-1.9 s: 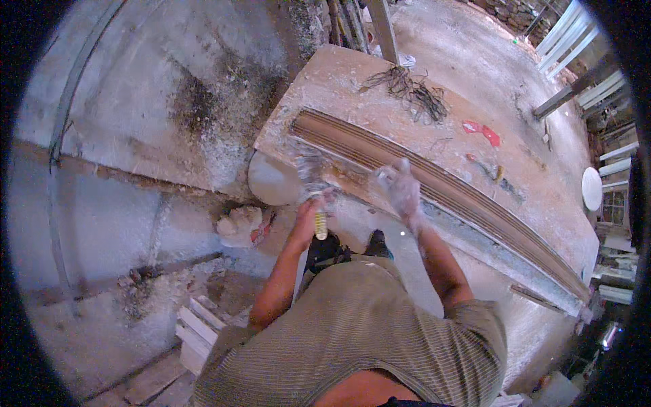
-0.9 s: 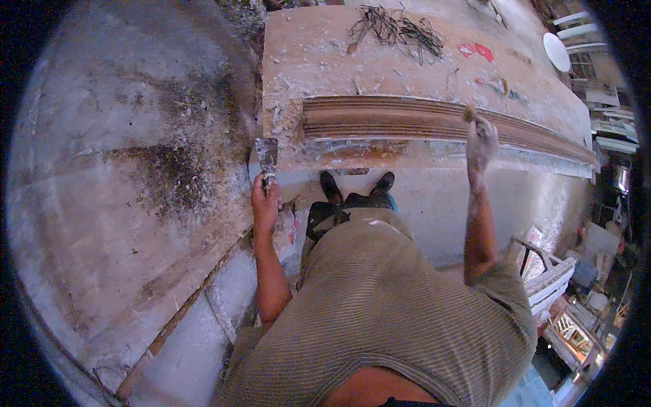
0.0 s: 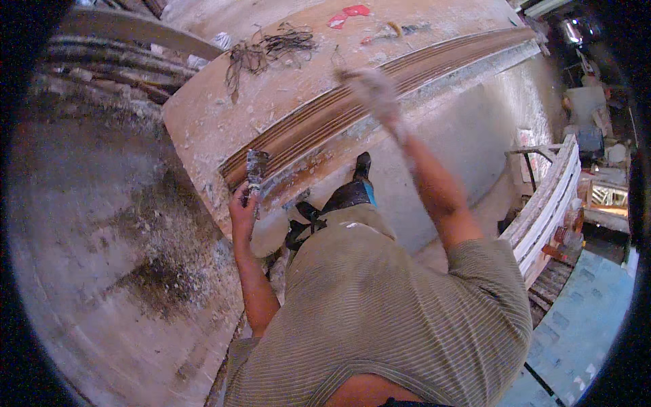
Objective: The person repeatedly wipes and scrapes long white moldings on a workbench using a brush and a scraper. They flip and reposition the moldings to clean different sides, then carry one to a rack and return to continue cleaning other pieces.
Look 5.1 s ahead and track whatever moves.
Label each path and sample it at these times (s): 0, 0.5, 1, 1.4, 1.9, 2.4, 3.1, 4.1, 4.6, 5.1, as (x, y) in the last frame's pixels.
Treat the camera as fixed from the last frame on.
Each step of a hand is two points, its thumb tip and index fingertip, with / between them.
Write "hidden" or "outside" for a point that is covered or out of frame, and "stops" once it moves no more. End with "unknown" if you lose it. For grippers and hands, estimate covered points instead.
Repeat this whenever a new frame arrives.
metal scraper with yellow-black handle: (254, 181) (293, 143) (334, 108) (349, 103) (382, 91) (418, 74) (439, 53) (481, 51) (485, 46) (490, 49)
paintbrush with yellowish bristles: (349, 76) (428, 40) (462, 49) (443, 43) (465, 64) (453, 42) (509, 45) (512, 43) (515, 40) (509, 28)
left hand: (257, 193)/(251, 184) (294, 151)/(287, 142) (336, 113)/(328, 106) (349, 115)/(344, 105) (385, 99)/(378, 93) (422, 78)/(412, 73) (441, 57)/(434, 52) (485, 53)/(478, 51) (487, 48)/(481, 46) (493, 52)/(488, 50)
right hand: (352, 85)/(351, 78) (428, 45)/(425, 41) (459, 53)/(459, 49) (440, 43)/(439, 43) (468, 59)/(465, 58) (457, 41)/(454, 42) (506, 43)/(509, 43) (511, 41)/(510, 41) (515, 38)/(512, 38) (511, 29)/(508, 28)

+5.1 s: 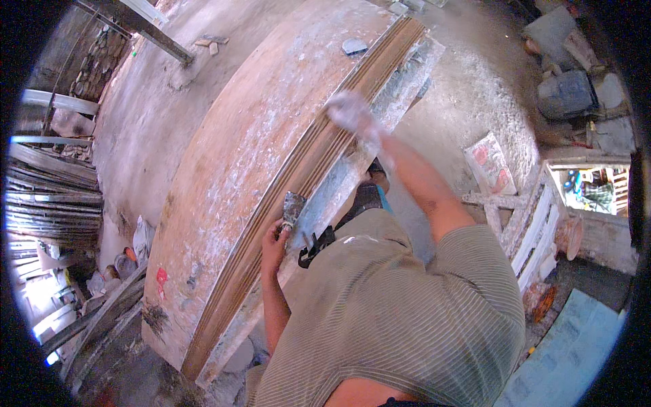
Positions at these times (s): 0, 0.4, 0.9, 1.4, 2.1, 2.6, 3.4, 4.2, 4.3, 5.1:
metal scraper with yellow-black handle: (288, 220) (299, 177) (337, 146) (350, 131) (360, 120) (360, 111) (361, 136) (307, 295) (301, 313) (242, 373)
paintbrush with yellowish bristles: (332, 108) (346, 129) (393, 45) (417, 20) (397, 40) (406, 52) (371, 59) (264, 246) (250, 269) (190, 353)
left hand: (288, 230)/(286, 222) (302, 185)/(298, 184) (340, 153)/(336, 150) (352, 139)/(346, 135) (363, 125)/(355, 122) (363, 118)/(355, 115) (367, 146)/(355, 141) (317, 297)/(312, 295) (310, 316)/(304, 314) (247, 376)/(247, 374)
right hand: (335, 109)/(331, 107) (355, 129)/(350, 126) (395, 49)/(394, 45) (418, 25)/(414, 20) (404, 35)/(398, 34) (410, 45)/(406, 45) (378, 50)/(374, 49) (264, 243)/(262, 241) (248, 270)/(246, 268) (187, 352)/(187, 349)

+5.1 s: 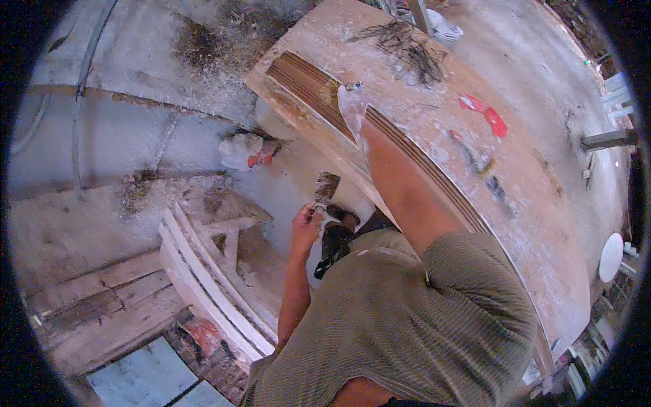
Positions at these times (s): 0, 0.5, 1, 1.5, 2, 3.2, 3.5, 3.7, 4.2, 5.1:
metal scraper with yellow-black handle: (321, 200) (294, 140) (280, 115) (334, 101) (438, 98) (458, 375) (459, 383) (464, 397) outside outside
paintbrush with yellowish bristles: (340, 91) (282, 46) (289, 44) (452, 153) (433, 299) (309, 404) outside outside outside outside
left hand: (321, 214)/(318, 207) (291, 144)/(294, 136) (272, 121)/(276, 117) (326, 106)/(334, 98) (432, 100)/(440, 95) (453, 377)/(456, 375) (455, 384)/(456, 383) (460, 399)/(461, 397) outside outside
right hand: (343, 87)/(348, 88) (281, 44)/(285, 47) (289, 45)/(298, 46) (450, 180)/(451, 166) (411, 324)/(419, 313) (309, 400)/(310, 397) (318, 404)/(320, 401) outside outside outside

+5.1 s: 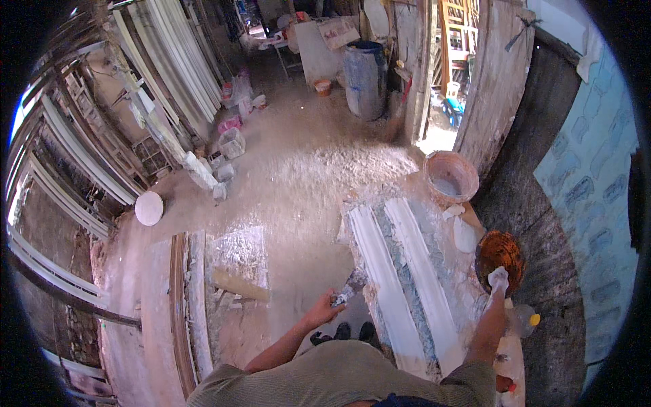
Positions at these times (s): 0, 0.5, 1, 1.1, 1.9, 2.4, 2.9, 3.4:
metal scraper with yellow-black handle: (345, 292) (333, 298) (318, 308) (316, 310) outside outside outside outside
paintbrush with yellowish bristles: (498, 267) (494, 266) (515, 260) (501, 267) (483, 275) outside hidden hidden
left hand: (346, 306)/(340, 299) (334, 309)/(329, 304) (322, 317)/(316, 313) (321, 322)/(315, 318) outside outside outside outside
right hand: (492, 277)/(495, 276) (488, 272)/(489, 271) (510, 273)/(510, 268) (500, 276)/(499, 273) (482, 259)/(490, 250) outside unknown

